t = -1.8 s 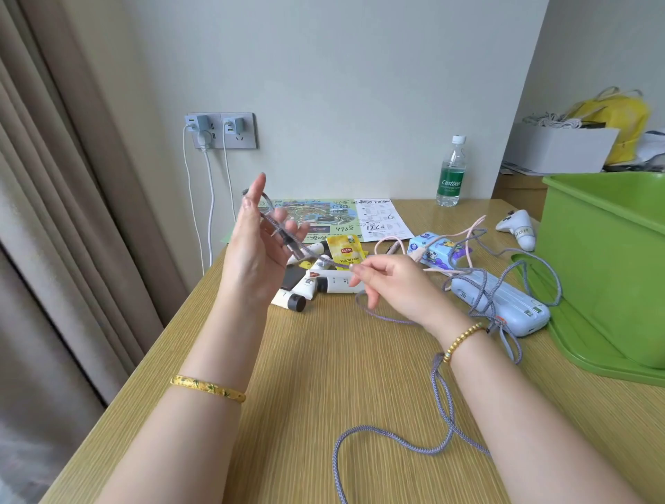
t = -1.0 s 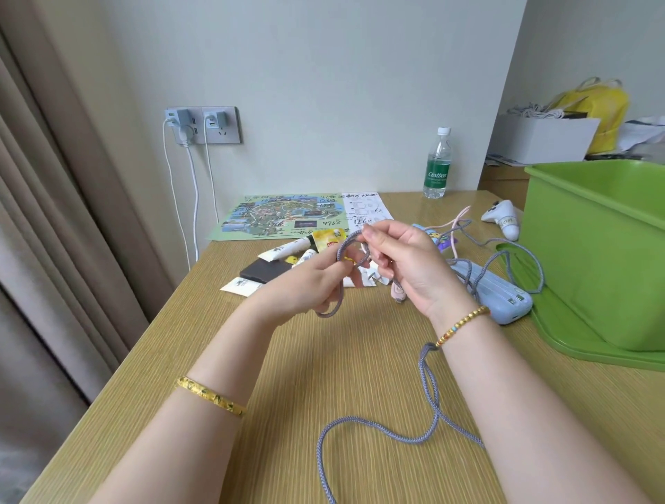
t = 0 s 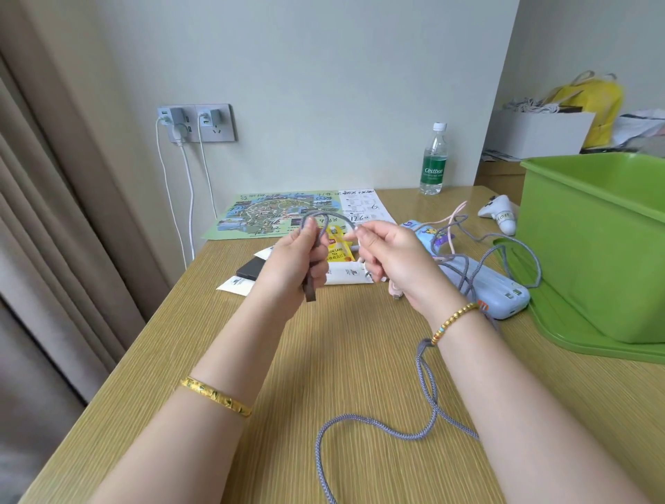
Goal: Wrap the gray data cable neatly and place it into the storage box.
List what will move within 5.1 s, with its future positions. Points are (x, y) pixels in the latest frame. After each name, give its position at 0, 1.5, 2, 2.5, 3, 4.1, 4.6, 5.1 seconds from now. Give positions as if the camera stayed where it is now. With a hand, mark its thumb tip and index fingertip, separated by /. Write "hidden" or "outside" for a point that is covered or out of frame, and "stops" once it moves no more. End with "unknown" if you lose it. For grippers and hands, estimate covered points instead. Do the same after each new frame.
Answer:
gray braided data cable: (322, 223) (330, 270) (355, 255) (346, 267) (347, 258) (286, 247) (342, 248) (350, 255)
left hand: (315, 215)/(326, 240) (333, 221)/(331, 251) (359, 261)/(363, 280) (350, 273)/(355, 293) (359, 253)/(359, 287) (272, 217)/(284, 238) (364, 241)/(351, 267) (372, 266)/(358, 291)
right hand: (358, 228)/(345, 240) (361, 224)/(369, 249) (362, 223)/(368, 240) (356, 253)/(351, 244) (355, 241)/(352, 261) (345, 243)/(366, 269) (385, 208)/(361, 217) (362, 232)/(355, 230)

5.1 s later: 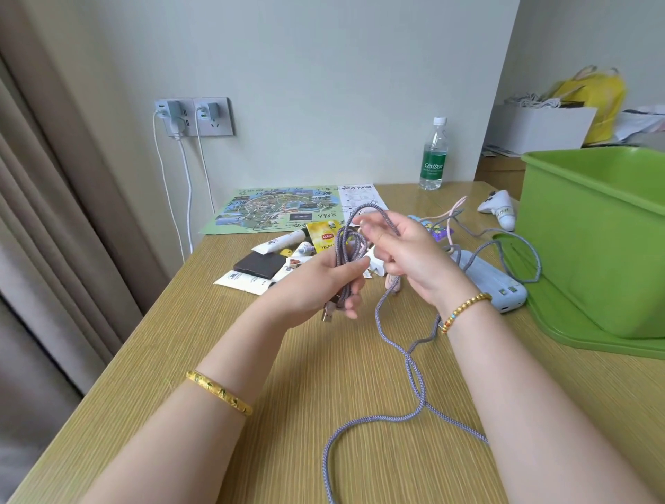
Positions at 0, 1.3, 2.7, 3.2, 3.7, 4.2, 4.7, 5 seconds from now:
gray braided data cable: (348, 249) (316, 235) (346, 261) (349, 263) (329, 242) (263, 236) (279, 237) (290, 242)
left hand: (370, 261)/(356, 285) (303, 215)/(328, 237) (346, 265)/(338, 289) (352, 257)/(348, 288) (327, 218)/(339, 252) (240, 218)/(274, 221) (269, 218)/(287, 234) (286, 226)/(293, 239)
right hand: (360, 226)/(353, 224) (324, 274)/(329, 304) (349, 259)/(344, 240) (352, 252)/(347, 258) (362, 222)/(358, 243) (329, 280)/(318, 295) (328, 295)/(321, 304) (360, 239)/(347, 241)

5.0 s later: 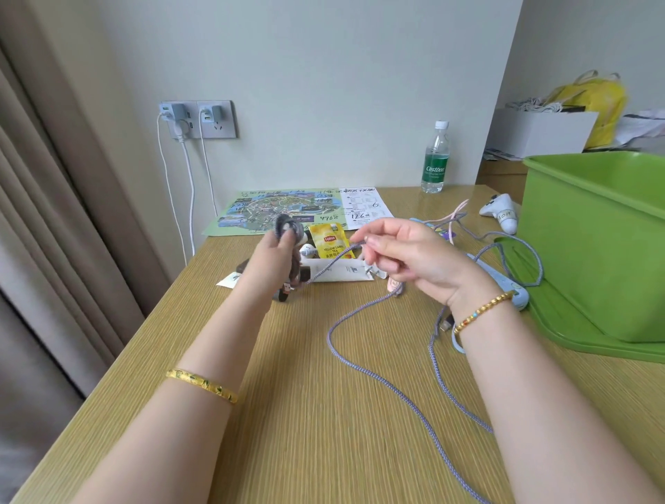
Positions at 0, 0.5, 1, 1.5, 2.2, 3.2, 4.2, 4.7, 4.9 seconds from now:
gray braided data cable: (293, 244) (354, 269) (328, 249) (307, 237) (280, 231) (330, 243) (298, 232) (280, 233) (300, 242)
left hand: (289, 228)/(295, 241) (362, 271)/(361, 291) (327, 233)/(331, 258) (294, 213)/(318, 217) (273, 216)/(282, 231) (319, 225)/(324, 253) (283, 208)/(301, 224) (265, 216)/(282, 227) (292, 222)/(301, 238)
right hand: (363, 242)/(350, 243) (369, 228)/(369, 228) (356, 243)/(356, 243) (350, 255)/(338, 264) (342, 273)/(347, 289) (353, 234)/(353, 247) (322, 311)/(322, 325) (355, 242)/(354, 258) (353, 231)/(354, 249)

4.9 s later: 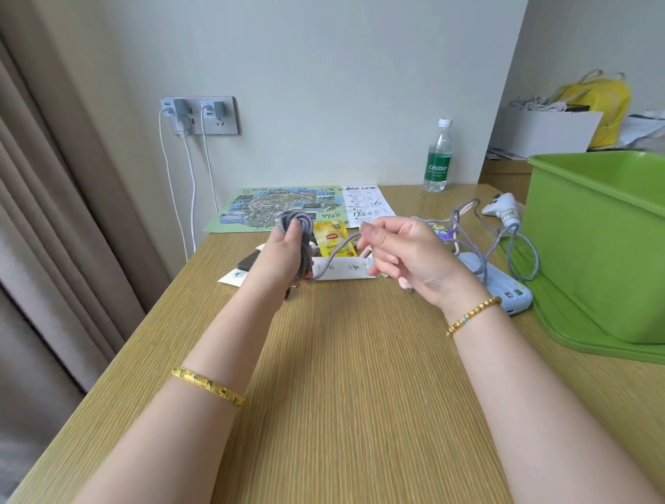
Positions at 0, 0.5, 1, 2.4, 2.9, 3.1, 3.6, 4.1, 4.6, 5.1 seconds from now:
gray braided data cable: (302, 239) (357, 261) (350, 260) (299, 227) (346, 264) (356, 267) (332, 244) (305, 229) (311, 234) (292, 226)
left hand: (295, 219)/(303, 235) (373, 250)/(366, 277) (353, 246)/(359, 259) (284, 203)/(293, 215) (345, 236)/(354, 248) (373, 259)/(369, 272) (325, 230)/(335, 251) (288, 196)/(321, 220) (285, 205)/(324, 223) (277, 199)/(297, 207)
right hand: (356, 228)/(357, 246) (367, 225)/(370, 232) (360, 239)/(356, 247) (345, 293)/(357, 310) (356, 229)/(372, 247) (355, 225)/(375, 247) (385, 235)/(383, 249) (385, 209)/(380, 227) (327, 276)/(328, 298) (394, 256)/(379, 256)

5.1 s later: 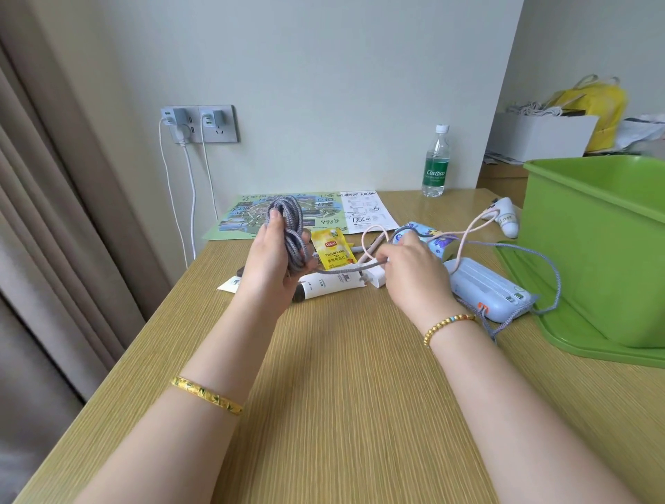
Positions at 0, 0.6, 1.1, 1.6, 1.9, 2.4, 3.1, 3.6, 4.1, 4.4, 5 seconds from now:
gray braided data cable: (291, 233) (335, 254) (340, 260) (338, 259) (338, 255) (338, 261) (306, 241) (342, 269) (344, 267) (314, 244) (291, 233)
left hand: (275, 207)/(295, 214) (361, 267)/(345, 251) (341, 249)/(337, 267) (337, 248)/(339, 264) (336, 242)/(341, 258) (327, 238)/(336, 259) (300, 210)/(315, 226) (360, 258)/(365, 273) (359, 275)/(354, 280) (309, 233)/(324, 240) (270, 213)/(287, 219)
right hand: (392, 261)/(377, 262) (368, 239)/(365, 234) (376, 239)/(375, 239) (447, 257)/(445, 266) (456, 220)/(446, 209) (387, 224)/(378, 222) (398, 233)/(379, 228) (366, 244)/(365, 269) (394, 223)/(396, 242) (361, 254)/(356, 270) (342, 280)/(343, 295)

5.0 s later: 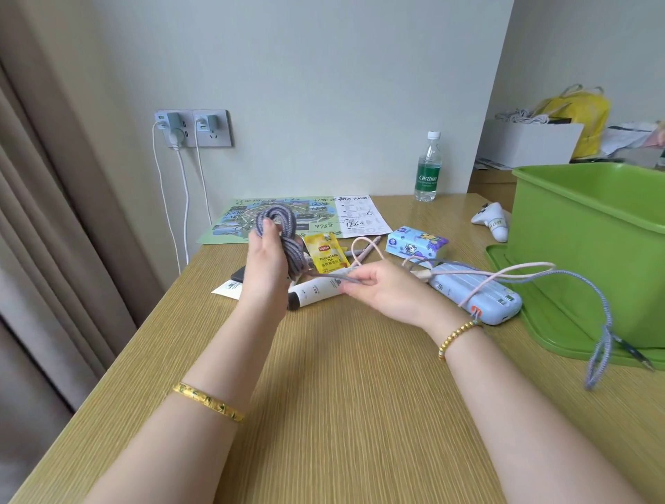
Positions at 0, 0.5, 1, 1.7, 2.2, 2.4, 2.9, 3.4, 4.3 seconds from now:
gray braided data cable: (286, 237) (329, 251) (356, 271) (344, 264) (310, 241) (305, 242) (307, 242) (333, 259) (352, 269)
left hand: (265, 218)/(281, 223) (353, 257)/(335, 250) (368, 269)/(363, 262) (342, 247)/(336, 278) (291, 218)/(318, 234) (285, 220)/(318, 226) (292, 226)/(300, 240) (339, 240)/(330, 260) (364, 282)/(363, 274)
right hand: (336, 284)/(337, 298) (374, 227)/(385, 243) (384, 224)/(372, 234) (374, 241)/(374, 239) (368, 252)/(364, 272) (339, 284)/(342, 312) (372, 275)/(391, 295) (400, 231)/(390, 218) (367, 255)/(361, 245)

